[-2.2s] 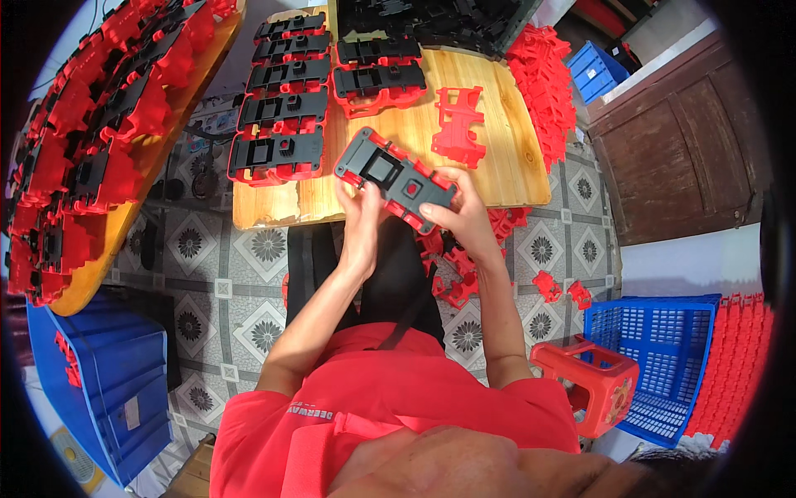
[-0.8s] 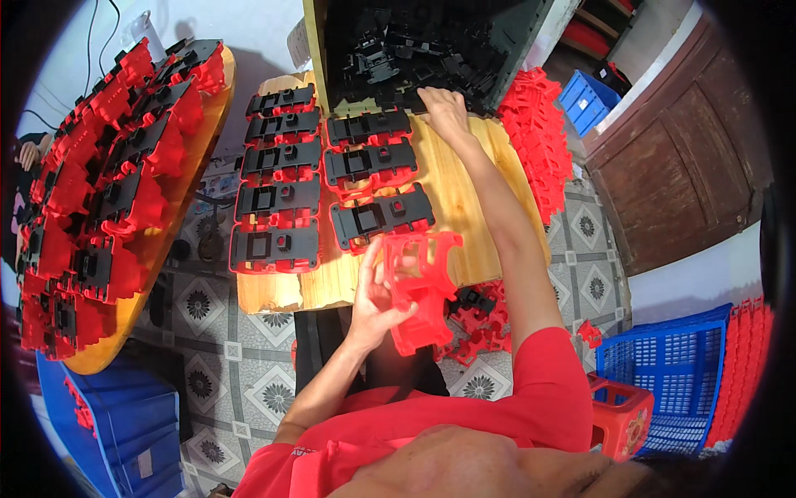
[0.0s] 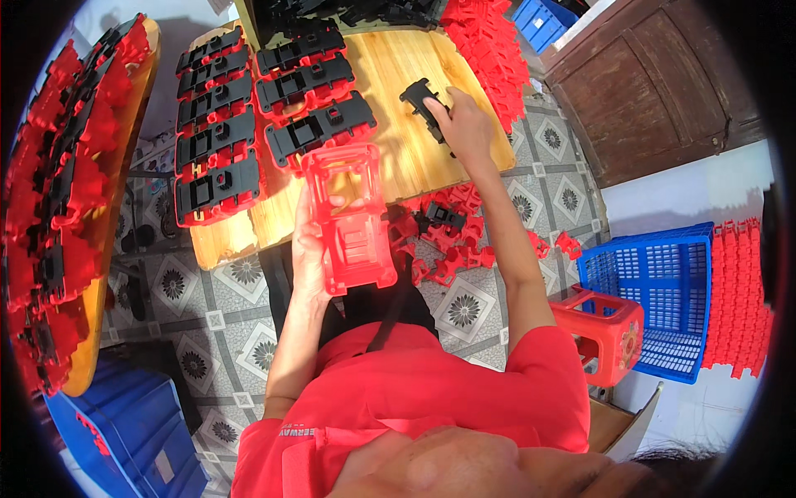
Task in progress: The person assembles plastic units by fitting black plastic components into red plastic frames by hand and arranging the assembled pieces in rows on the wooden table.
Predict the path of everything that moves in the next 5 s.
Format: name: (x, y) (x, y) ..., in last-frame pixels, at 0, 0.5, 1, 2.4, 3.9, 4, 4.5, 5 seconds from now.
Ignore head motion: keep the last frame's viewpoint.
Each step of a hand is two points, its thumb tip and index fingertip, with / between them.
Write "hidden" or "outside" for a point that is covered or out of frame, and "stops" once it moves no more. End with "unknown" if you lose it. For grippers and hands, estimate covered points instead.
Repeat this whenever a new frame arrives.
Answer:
red plastic frame: (350, 218) (351, 212) (337, 229) (324, 178) stops
black plastic plate: (427, 108) (395, 192) (356, 213) (326, 158) stops
black plastic plate: (440, 218) (440, 218) (440, 218) (440, 218) (432, 253) (439, 250) (503, 220) (446, 120)
red plastic frame: hidden hidden hidden hidden (439, 241) (447, 235) (450, 201) (411, 229)
left hand: (301, 236)/(316, 181) (323, 222)/(304, 190) (346, 233)/(305, 186) (345, 190)/(348, 177) (397, 278)/(407, 268) (398, 276)/(408, 265) (462, 232)/(453, 188) (415, 255)/(407, 213)
right hand: (427, 102)/(450, 94) (421, 227)/(409, 207) (381, 256)/(363, 242) (521, 213)/(513, 214) (440, 260)/(438, 254) (445, 263)/(447, 254) (503, 240)/(501, 224) (463, 164)/(457, 150)

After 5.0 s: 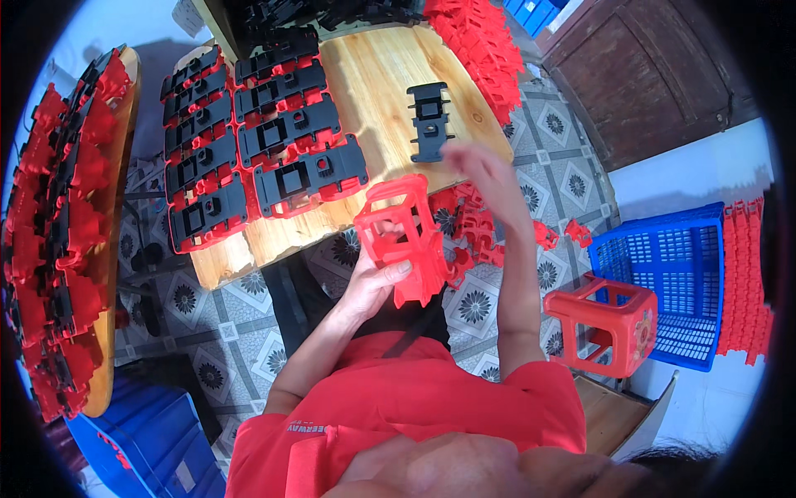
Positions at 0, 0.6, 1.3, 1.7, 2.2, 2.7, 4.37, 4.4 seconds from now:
black plastic plate: (430, 122) (434, 131) (491, 142) (478, 232) (461, 236) (453, 151) (361, 40) (361, 40)
red plastic frame: (402, 239) (434, 229) (445, 227) (442, 219) (445, 232) (448, 165) (361, 58) (361, 58)
left hand: (407, 266)/(398, 223) (404, 242)/(395, 204) (428, 232)/(408, 197) (432, 227)/(412, 174) (447, 236)/(414, 166) (437, 176)/(389, 142) (402, 268)/(406, 259) (402, 269)/(406, 260)
right hand: (451, 167)/(445, 153) (436, 141)/(446, 121) (494, 172)/(501, 152) (478, 267)/(484, 239) (487, 211)/(514, 172) (497, 173)/(503, 150) (442, 230)/(452, 218) (446, 228)/(455, 218)

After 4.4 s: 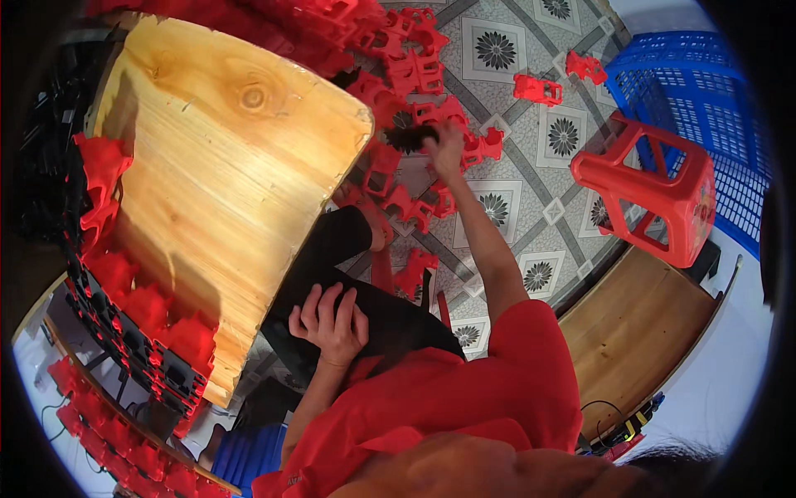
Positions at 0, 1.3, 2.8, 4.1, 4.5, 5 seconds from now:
black plastic plate: (412, 137) (478, 318) (366, 363) (279, 180) (179, 140) (139, 126)
red plastic frame: (442, 117) (390, 222) (366, 220) (299, 196) (205, 155) (159, 141)
left hand: (351, 306)/(350, 292) (380, 386)/(251, 311) (263, 302)/(256, 247) (212, 318)/(194, 276) (245, 236)/(154, 248) (189, 145)/(123, 151)
right hand: (419, 146)/(424, 127) (501, 314)/(507, 298) (388, 424)/(349, 452) (328, 274)/(307, 197) (162, 134)/(180, 138) (438, 132)/(417, 130)

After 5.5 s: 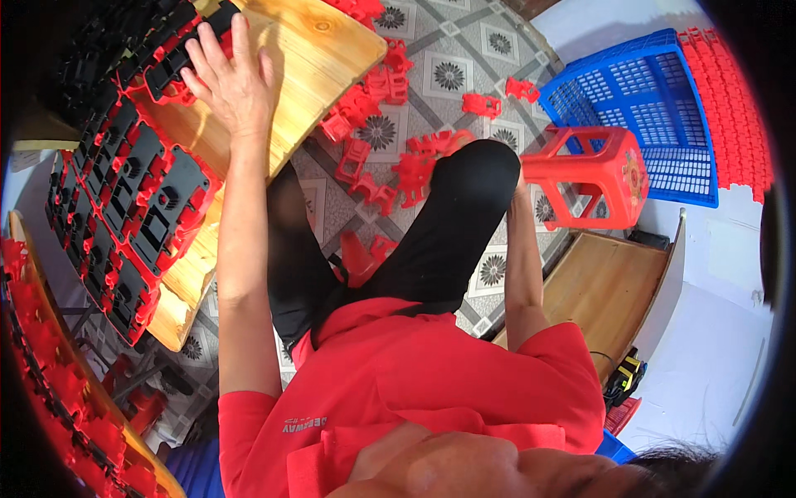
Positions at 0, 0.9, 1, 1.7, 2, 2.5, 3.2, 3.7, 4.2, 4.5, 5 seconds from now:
red plastic frame: (195, 72) hidden hidden hidden hidden hidden (207, 62) stops
red plastic frame: (481, 105) (495, 107) (463, 100) (420, 92) (420, 92) (420, 92) hidden hidden hidden hidden hidden
red plastic frame: (521, 90) (521, 90) (521, 90) (498, 76) (459, 99) (385, 123) hidden hidden hidden hidden hidden
red plastic frame: (417, 164) (417, 164) (417, 164) (417, 164) (417, 164) (435, 163) (414, 104) (493, 60) (227, 122) (284, 146) (294, 155)
black plastic plate: hidden hidden hidden hidden hidden hidden hidden hidden hidden (153, 5) outside
left hand: (264, 48)/(244, 16) (416, 172)/(420, 152) (398, 173)/(400, 153) (398, 171)/(397, 154) (404, 170)/(406, 149) (378, 169)/(379, 147) (388, 153)/(379, 126) (438, 152)/(348, 64) (225, 158)/(199, 128) (258, 179)/(260, 121) (272, 173)/(258, 135)
right hand: (491, 145)/(477, 140) (504, 112)/(520, 114) (475, 103)/(475, 107) (492, 100)/(497, 98) (456, 134)/(462, 135) (423, 172)/(444, 166) (426, 97)/(414, 81) (478, 78)/(483, 86) outside/(274, 5) outside outside

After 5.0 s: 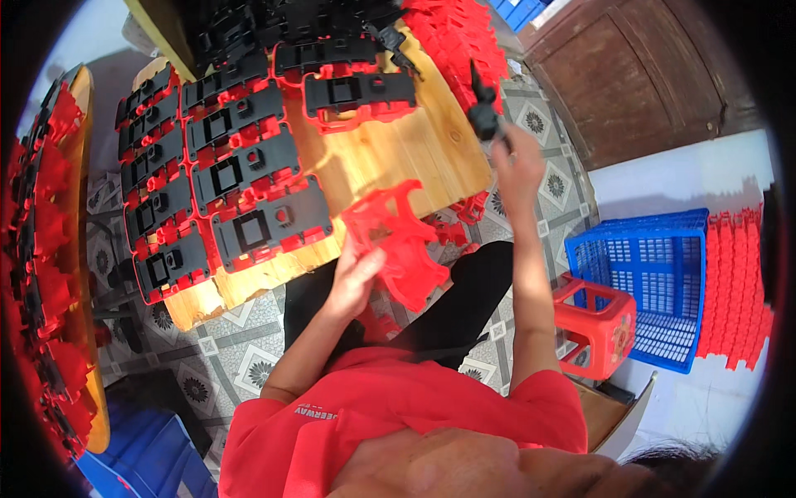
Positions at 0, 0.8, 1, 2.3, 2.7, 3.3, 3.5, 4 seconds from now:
red plastic frame: (396, 243) (412, 272) (412, 261) (435, 253) (452, 210) (362, 153) (357, 151) (363, 146)
black plastic plate: (484, 110) (437, 186) (435, 184) (439, 241) (452, 225) (359, 134) (354, 133) (370, 130)
black plastic plate: (396, 47) (396, 47) (396, 47) (396, 47) (396, 47) (396, 47) (428, 85) (515, 199)
left hand: (380, 252)/(370, 205) (376, 256)/(371, 217) (376, 250)/(369, 212) (414, 235)/(391, 204) (387, 200)/(414, 188) (393, 162)/(418, 132) (391, 162)/(411, 136) (460, 239)/(447, 210)
right hand: (495, 138)/(500, 126) (439, 172)/(430, 155) (455, 175)/(456, 160) (468, 253)/(495, 215) (474, 220)/(478, 188) (450, 87)/(451, 83) (440, 85)/(448, 65) (524, 226)/(506, 216)

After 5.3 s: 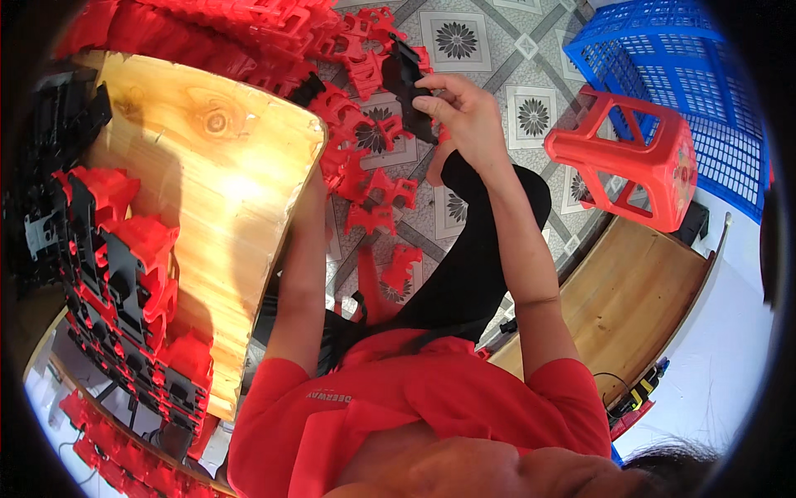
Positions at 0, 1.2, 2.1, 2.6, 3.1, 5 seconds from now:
black plastic plate: (409, 87) (373, 320) (208, 320) (177, 302) stops
red plastic frame: hidden (358, 279) (237, 274) (205, 271) stops
black plastic plate: (306, 90) hidden hidden hidden (320, 92) (375, 175)
left hand: (312, 138)/(304, 135) (351, 281)/(316, 203) (316, 312)/(256, 334) (266, 268)/(220, 274) (346, 232)/(345, 216) (372, 163)/(374, 146)
right hand: (418, 104)/(422, 87) (389, 317)/(382, 309) (239, 243)/(230, 195) (398, 51)/(396, 59) (321, 130)/(328, 93) (404, 211)/(409, 189)

